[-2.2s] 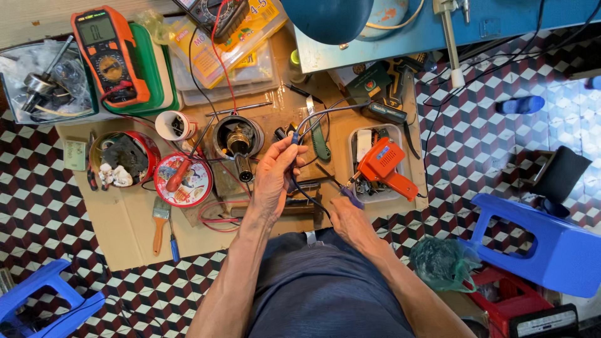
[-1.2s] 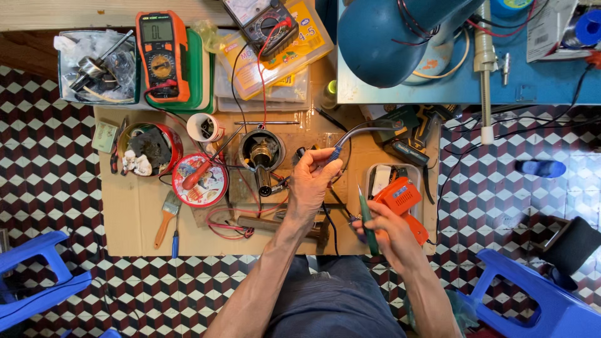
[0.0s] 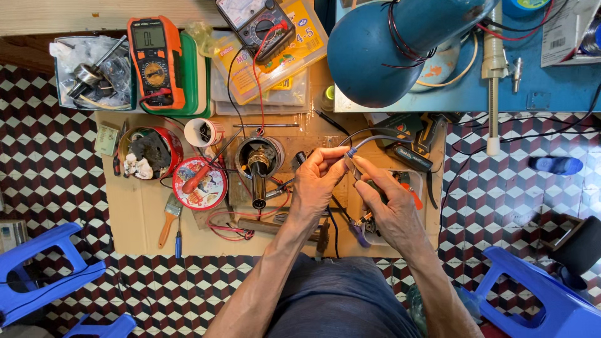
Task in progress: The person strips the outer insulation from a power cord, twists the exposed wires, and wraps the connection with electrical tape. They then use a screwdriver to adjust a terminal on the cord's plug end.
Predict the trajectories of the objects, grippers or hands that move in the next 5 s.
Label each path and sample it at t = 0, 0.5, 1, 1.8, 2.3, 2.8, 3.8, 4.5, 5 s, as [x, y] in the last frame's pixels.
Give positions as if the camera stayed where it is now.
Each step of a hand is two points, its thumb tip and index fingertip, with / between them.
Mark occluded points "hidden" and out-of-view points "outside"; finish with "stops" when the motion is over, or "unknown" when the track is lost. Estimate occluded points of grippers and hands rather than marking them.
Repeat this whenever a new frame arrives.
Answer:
green utility knife: [370, 188] [371, 189] [370, 191] [365, 193] [364, 188] [364, 190] [360, 180] stops
left hand: [344, 161]/[347, 150] [345, 164]/[346, 153] [346, 166]/[340, 151] [352, 167]/[346, 148] [346, 162]/[356, 155] [355, 165]/[365, 157] [333, 158]/[344, 150] stops
right hand: [360, 187]/[358, 160] [360, 188]/[359, 162] [362, 189]/[358, 160] [362, 179]/[360, 157] [360, 177]/[355, 157] [367, 171]/[367, 151] [352, 181]/[352, 154] stops

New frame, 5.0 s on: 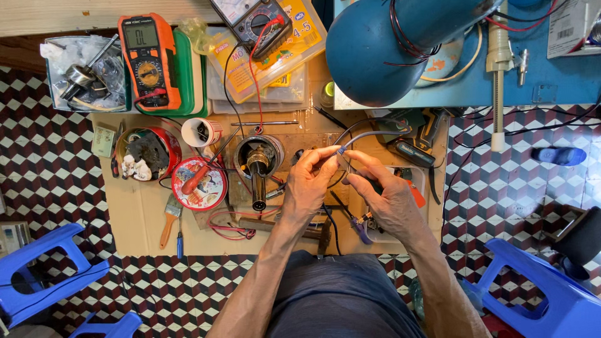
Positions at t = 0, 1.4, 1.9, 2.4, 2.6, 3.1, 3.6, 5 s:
black and gray power cord with blue sleeve: [341, 151] [348, 155] [350, 155] [349, 162] [350, 168] [343, 156] [341, 156] [349, 156]
green utility knife: [363, 183] [363, 184] [366, 183] [367, 189] [367, 189] [378, 205] [374, 203] [366, 186]
left hand: [336, 160]/[339, 149] [342, 165]/[348, 157] [345, 166]/[350, 155] [342, 168]/[345, 169] [344, 173]/[353, 172] [335, 167]/[343, 156] [331, 161]/[343, 157] [343, 164]/[350, 153]
right hand: [353, 180]/[352, 153] [352, 175]/[351, 155] [353, 175]/[352, 157] [355, 181]/[353, 163] [356, 177]/[355, 158] [375, 183]/[367, 164] [368, 184]/[361, 160] [356, 176]/[356, 154]

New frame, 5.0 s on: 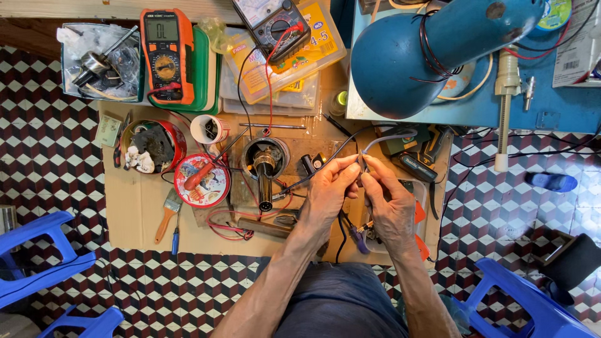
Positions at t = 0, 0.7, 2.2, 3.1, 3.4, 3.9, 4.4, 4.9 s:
green utility knife: [376, 190] [386, 201] [380, 191] [388, 195] [378, 193] [375, 193] [374, 187] [375, 200]
right hand: [367, 179]/[368, 158] [387, 182]/[386, 155] [368, 183]/[367, 163] [386, 176]/[383, 159] [365, 186]/[367, 159] [363, 183]/[363, 158] [364, 177]/[365, 156] [371, 182]/[372, 156]

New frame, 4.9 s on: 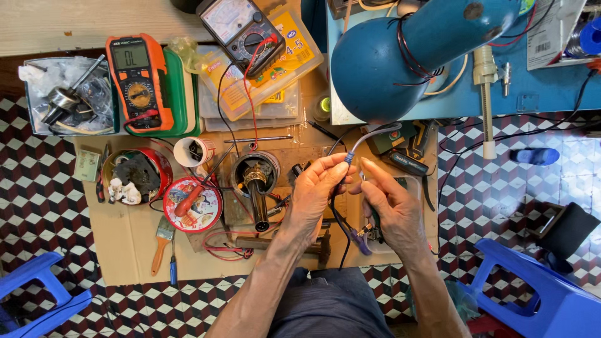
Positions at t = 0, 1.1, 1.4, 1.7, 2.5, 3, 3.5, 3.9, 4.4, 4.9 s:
green utility knife: [373, 205] [374, 190] [373, 192] [375, 196] [369, 195] [371, 189] [374, 191] [373, 191] [371, 189] [385, 211]
left hand: [342, 166]/[347, 157] [348, 167]/[354, 160] [346, 168]/[355, 163] [345, 166]/[355, 165] [344, 168]/[349, 161] [352, 173]/[353, 156] [353, 176]/[356, 154] [351, 177]/[353, 156] [348, 179]/[347, 161] [336, 171]/[344, 157]
right hand: [367, 188]/[365, 161] [364, 190]/[363, 161] [364, 191]/[363, 161] [364, 194]/[368, 160] [358, 192]/[356, 166] [361, 185]/[363, 161] [363, 183]/[367, 161] [361, 183]/[365, 162] [359, 183]/[361, 166] [396, 176]/[376, 162]

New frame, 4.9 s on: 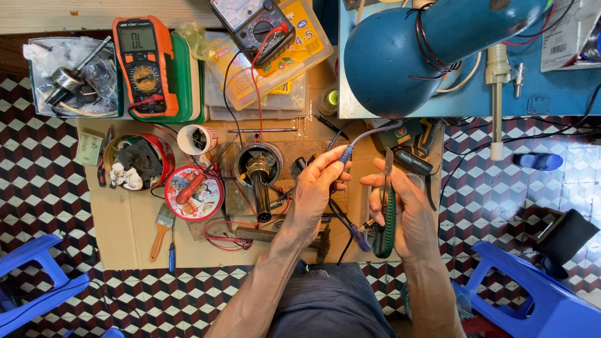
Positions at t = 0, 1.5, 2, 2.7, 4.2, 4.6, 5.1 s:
black and gray power cord with blue sleeve: [347, 154] [348, 160] [350, 160] [353, 162] stops
green utility knife: [387, 207] [379, 201] [385, 200] [381, 199] [372, 193] [371, 194] [371, 188]
left hand: [338, 164]/[347, 150] [344, 172]/[346, 160] [345, 171]/[348, 161] stops
right hand: [400, 171]/[379, 157] [395, 199]/[373, 207] [401, 198]/[372, 192] [370, 192]/[369, 165] [360, 196]/[365, 165] [358, 195]/[366, 163] [362, 190]/[364, 163]

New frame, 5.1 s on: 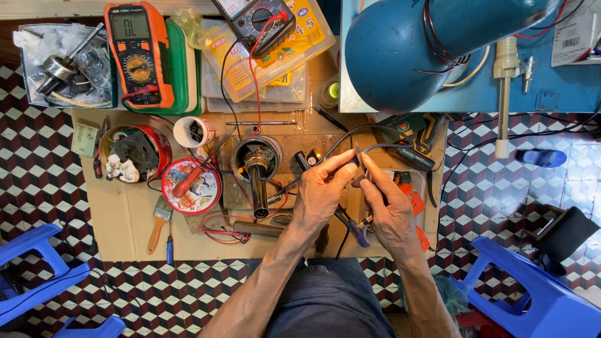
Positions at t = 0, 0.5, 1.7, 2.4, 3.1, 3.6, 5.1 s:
left hand: [351, 168]/[352, 152] [360, 169]/[360, 149] [345, 169]/[352, 159] [345, 169]/[352, 162] [350, 172]/[351, 158] [357, 175]/[358, 165] [346, 175]/[349, 161]

